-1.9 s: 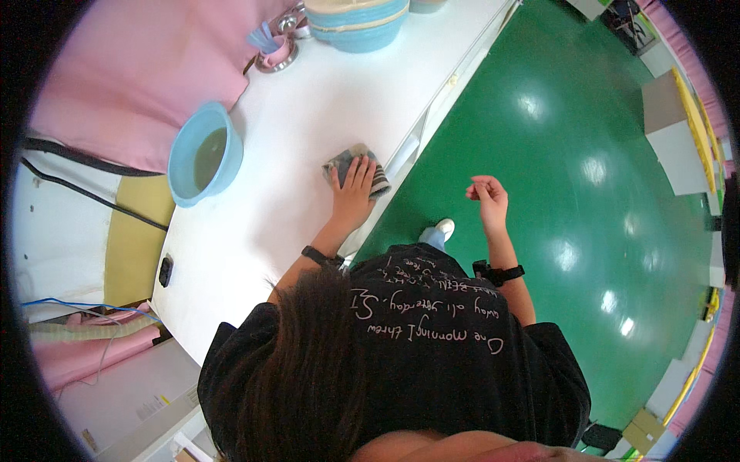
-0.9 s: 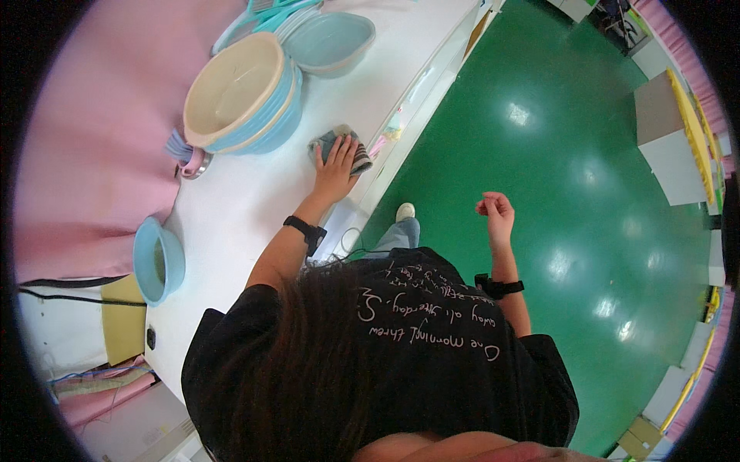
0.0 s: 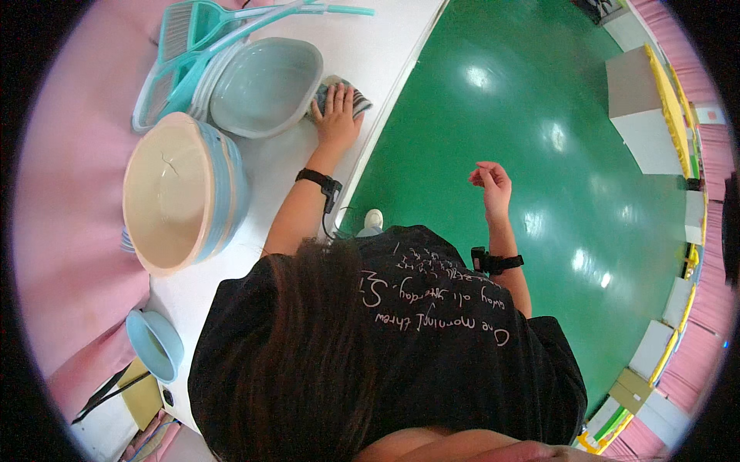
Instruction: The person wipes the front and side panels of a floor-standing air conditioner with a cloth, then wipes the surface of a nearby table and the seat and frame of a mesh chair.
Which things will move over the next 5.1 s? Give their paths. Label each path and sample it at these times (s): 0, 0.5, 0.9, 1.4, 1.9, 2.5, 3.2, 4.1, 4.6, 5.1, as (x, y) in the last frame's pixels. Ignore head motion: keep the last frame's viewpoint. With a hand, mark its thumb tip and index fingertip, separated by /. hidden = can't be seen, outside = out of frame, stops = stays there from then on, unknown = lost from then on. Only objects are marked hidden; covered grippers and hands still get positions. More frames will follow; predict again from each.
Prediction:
blue and white patterned cloth: (340, 99) (335, 102) (339, 141) (334, 159) (478, 201) (546, 363) (527, 397) (490, 414) (473, 431) (485, 426)
small yellow wooden chair: hidden hidden hidden hidden (406, 427) (406, 427) (406, 427) (367, 403) (370, 409) (396, 447)
left hand: (361, 113)/(351, 88) (355, 113)/(347, 88) (358, 156)/(351, 126) (348, 151)/(342, 137) (488, 202)/(485, 196) (552, 363)/(551, 365) (530, 398)/(528, 398) (492, 417)/(490, 413) (476, 434)/(474, 431) (487, 428)/(486, 426)
right hand: (483, 168)/(479, 165) (519, 232)/(515, 229) (541, 313)/(540, 309) (527, 360)/(528, 357) (533, 388)/(534, 385) (492, 426)/(493, 425) (467, 450)/(466, 448) (366, 397)/(354, 393) (372, 395)/(371, 392) (381, 430)/(380, 426)

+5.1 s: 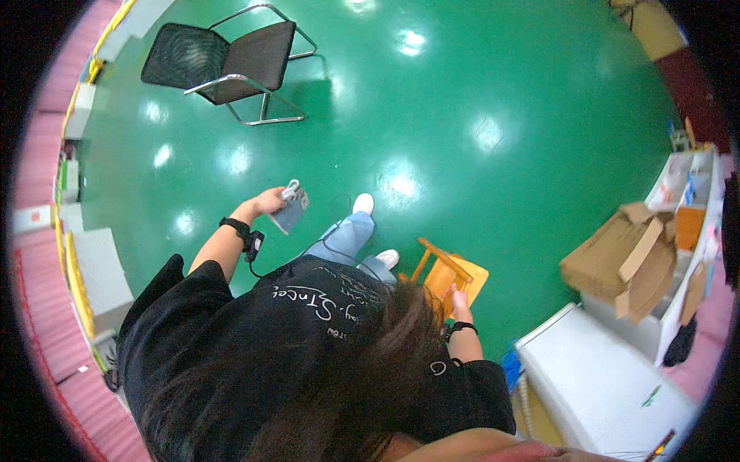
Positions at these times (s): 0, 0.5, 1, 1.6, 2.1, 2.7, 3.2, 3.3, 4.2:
blue and white patterned cloth: (289, 207) (285, 139) (263, 123) (274, 115) (278, 82) (263, 40) outside outside (265, 8)
small yellow wooden chair: (449, 280) (455, 164) (389, 23) outside outside outside stops
left hand: (285, 206)/(292, 194) (280, 138)/(283, 130) (256, 126)/(255, 124) (265, 117)/(264, 122) (267, 84)/(265, 88) (258, 41)/(257, 44) outside outside (276, 11)/(273, 14)
right hand: (454, 283)/(450, 287) (476, 203)/(476, 200) (430, 73)/(428, 70) (391, 40)/(390, 42) (428, 48)/(427, 50) (381, 41)/(381, 42) outside outside (262, 6)/(257, 5)

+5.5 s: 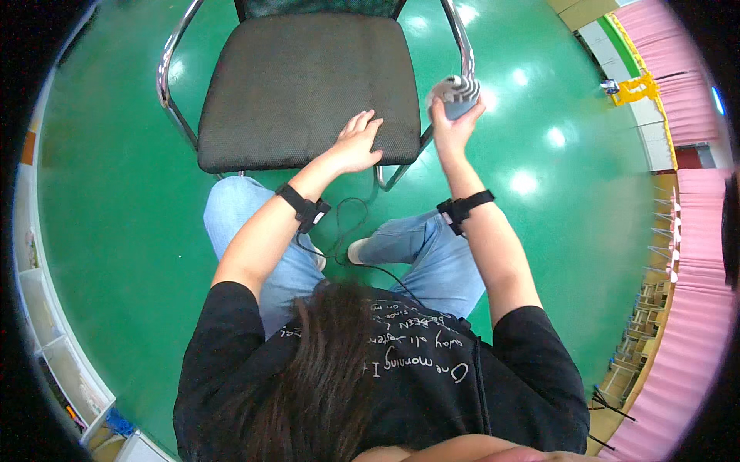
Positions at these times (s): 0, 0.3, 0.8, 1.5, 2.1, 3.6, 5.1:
blue and white patterned cloth: (456, 95) (437, 122) (465, 82) (457, 11) outside outside (404, 109)
left hand: (377, 151)/(377, 117) (374, 155)/(384, 124) (380, 158)/(391, 127) (379, 156)/(397, 125) (381, 159)/(396, 127) (383, 163)/(402, 130) (386, 102)/(395, 98)
right hand: (433, 97)/(473, 86) (420, 117)/(456, 113) (451, 80)/(480, 71) (444, 10)/(454, 16) outside outside (426, 97)/(406, 84)

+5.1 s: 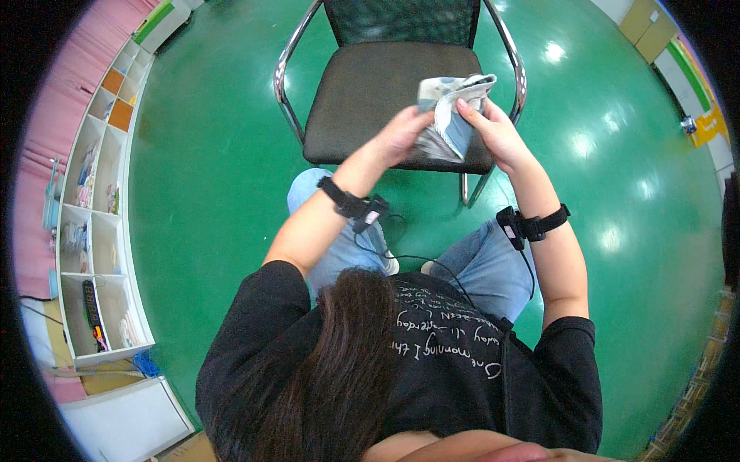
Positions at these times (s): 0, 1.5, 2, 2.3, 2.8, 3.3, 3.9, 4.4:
blue and white patterned cloth: (452, 115) (283, 103) (276, 79) (277, 76) (286, 65) (301, 35) (322, 9) (317, 17)
left hand: (438, 110)/(449, 109) (272, 97)/(278, 97) (290, 91)/(282, 75) (285, 80)/(263, 61) (290, 53)/(274, 35) (308, 24)/(296, 14) (328, 8)/outside (323, 3)/(317, 12)

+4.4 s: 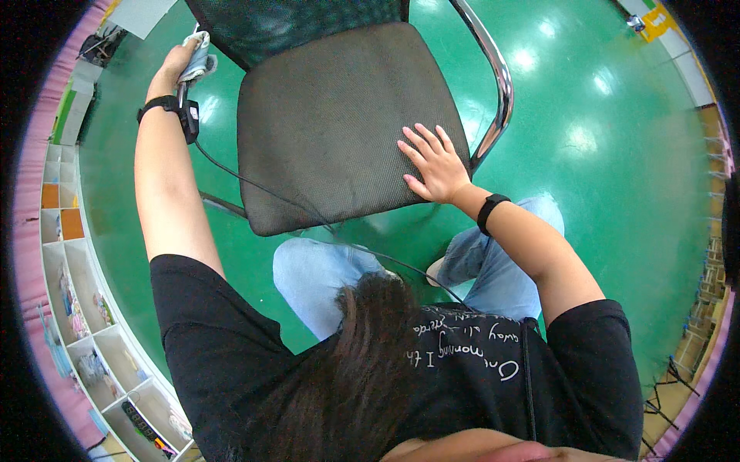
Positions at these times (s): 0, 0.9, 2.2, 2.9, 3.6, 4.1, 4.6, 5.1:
blue and white patterned cloth: (198, 57) (188, 148) (229, 196) (241, 204) (380, 195) (535, 208) (566, 210) (519, 245)
left hand: (197, 38)/(197, 50) (176, 131)/(159, 126) (224, 196)/(203, 185) (234, 204)/(223, 195) (368, 188)/(365, 161) (521, 194)/(524, 176) (470, 115)/(491, 105) (414, 50)/(418, 44)

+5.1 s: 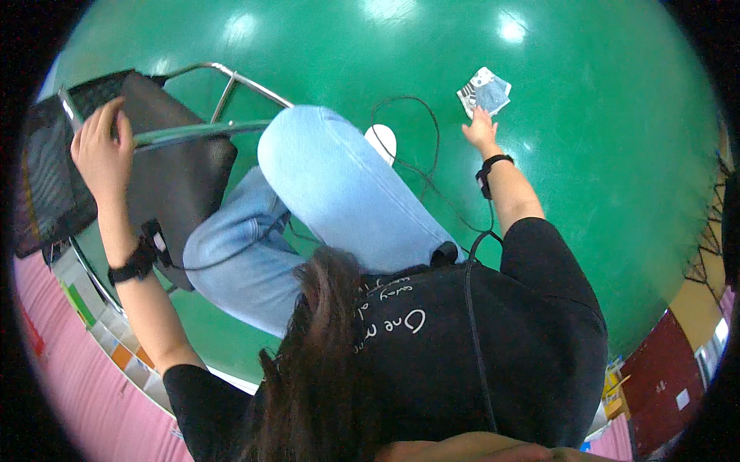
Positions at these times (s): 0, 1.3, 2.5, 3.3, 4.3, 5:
blue and white patterned cloth: (484, 94) (363, 71) (455, 74) (392, 53) (503, 181) (467, 92)
left hand: (116, 114)/(117, 101) (110, 124)/(116, 111) (109, 122)/(115, 108) (106, 126)/(113, 114) stops
right hand: (467, 124)/(478, 105) (371, 91)/(368, 76) (423, 79)/(452, 74) (399, 74)/(399, 59) (486, 168)/(500, 185) (455, 95)/(462, 83)

